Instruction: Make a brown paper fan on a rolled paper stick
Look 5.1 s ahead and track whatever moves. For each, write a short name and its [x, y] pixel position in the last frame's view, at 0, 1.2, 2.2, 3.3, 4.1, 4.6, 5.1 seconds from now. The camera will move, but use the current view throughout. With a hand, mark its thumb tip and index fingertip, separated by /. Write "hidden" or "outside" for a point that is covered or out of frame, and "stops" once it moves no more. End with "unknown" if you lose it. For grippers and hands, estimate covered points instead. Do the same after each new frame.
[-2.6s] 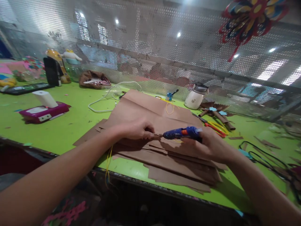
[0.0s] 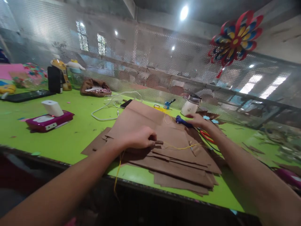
rolled brown paper stick with yellow string: [157, 143] [160, 150] [161, 148] [162, 148] [169, 150] [161, 148] [163, 149]
right hand: [186, 122]/[185, 120] [172, 156]/[171, 160] [170, 150]/[171, 155] [172, 152]/[168, 147] [195, 149]/[192, 148] [164, 146]/[159, 142] [173, 145]/[170, 143]

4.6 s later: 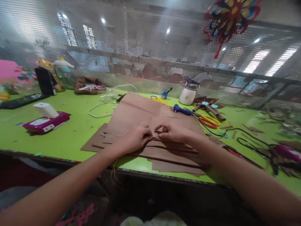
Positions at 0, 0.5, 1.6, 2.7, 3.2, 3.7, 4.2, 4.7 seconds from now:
rolled brown paper stick with yellow string: [158, 137] [160, 137] [158, 136] [159, 135] [160, 135] [163, 135] [162, 134] [162, 131]
left hand: [153, 137]/[152, 139] [153, 137]/[152, 139] [154, 137]/[155, 138] [154, 133]/[156, 133] [156, 136]/[155, 136] [155, 134]/[153, 136] [154, 131]/[152, 134] [153, 129]/[151, 132]
right hand: [160, 135]/[156, 131] [169, 133]/[167, 132] [160, 136]/[155, 138] [166, 137]/[164, 137] [168, 135]/[166, 136] [172, 134]/[174, 138] [174, 134]/[171, 135] [174, 130]/[173, 133]

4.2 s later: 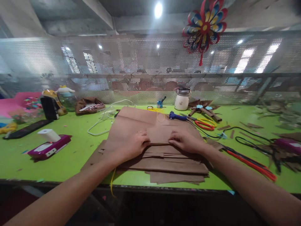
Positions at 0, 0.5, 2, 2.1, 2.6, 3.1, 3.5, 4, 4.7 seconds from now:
rolled brown paper stick with yellow string: [159, 144] [159, 141] [160, 139] [159, 138] [160, 137] stops
left hand: [151, 142]/[150, 145] [149, 140]/[149, 143] [150, 139]/[149, 139] [149, 138]/[148, 140] [150, 138]/[151, 136] [149, 139]/[149, 139] [151, 140]/[150, 139] [151, 138]/[150, 141] [148, 134]/[149, 135]
right hand: [170, 142]/[169, 144] [171, 139]/[171, 142] [171, 137]/[172, 140] [171, 136]/[171, 138] [170, 135]/[171, 136] [173, 138]/[172, 137] [172, 137]/[172, 139] [174, 138]/[174, 138] [175, 135]/[174, 136]

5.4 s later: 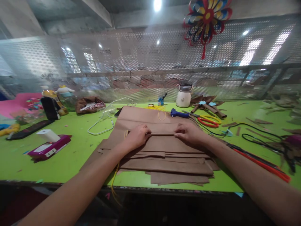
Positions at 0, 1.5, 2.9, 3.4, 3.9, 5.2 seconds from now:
rolled brown paper stick with yellow string: [161, 134] [157, 131] [159, 136] [160, 133] [160, 131] [153, 129]
large brown paper sheet: [146, 122] [146, 122] [146, 122] [131, 120] [135, 107] hidden
left hand: [150, 135]/[151, 135] [148, 135]/[152, 133] [153, 138]/[155, 138] [149, 127]/[152, 124] [152, 132]/[153, 133] unknown
right hand: [175, 134]/[175, 134] [168, 135]/[168, 131] [165, 140]/[170, 140] [169, 136]/[173, 139] [163, 128]/[167, 136] [164, 136]/[161, 136]

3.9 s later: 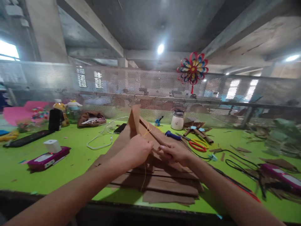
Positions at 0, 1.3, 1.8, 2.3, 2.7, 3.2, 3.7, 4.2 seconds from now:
rolled brown paper stick with yellow string: [157, 149] [151, 148] [153, 153] [153, 156] [162, 148] [164, 124] [152, 135] [150, 141]
large brown paper sheet: [139, 127] hidden [138, 145] [140, 146] [140, 146] [140, 146] [140, 146] [127, 137]
right hand: [160, 147]/[162, 155] [160, 155]/[158, 156] [166, 160]/[166, 162] [167, 163]/[167, 164] [177, 159]/[173, 159] [165, 132]/[161, 138] [154, 142]/[151, 148] [152, 148]/[148, 154]

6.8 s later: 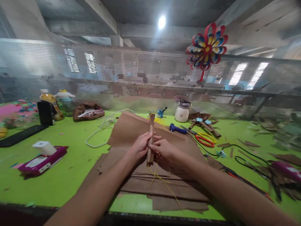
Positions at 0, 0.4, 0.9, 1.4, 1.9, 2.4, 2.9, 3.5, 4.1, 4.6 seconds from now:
blue hot glue gun: [178, 129] [178, 129] [178, 129] [178, 129] [178, 129] [178, 129] [178, 129] [178, 129] [176, 129] [186, 127]
rolled brown paper stick with yellow string: [151, 139] [154, 142] [157, 141] [164, 141] [166, 130] [165, 134] [166, 136] [166, 138] stops
large brown paper sheet: [131, 132] [133, 132] [135, 135] [142, 144] [145, 147] [141, 146] stops
left hand: [153, 134]/[155, 133] [155, 135]/[158, 138] [143, 127]/[144, 125] [147, 129]/[143, 125] [147, 146]/[144, 139] [162, 135]/[159, 139] [168, 137]/[166, 139] [169, 140]/[167, 141] [167, 141]/[166, 141] [167, 140]/[165, 141]
right hand: [147, 146]/[153, 153] [151, 148]/[157, 153] [154, 149]/[160, 155] [162, 148]/[166, 155] [165, 139]/[168, 143] [164, 142]/[167, 147] [164, 143]/[166, 148] [164, 146]/[166, 152] [181, 132]/[178, 129] [188, 131]/[187, 128]

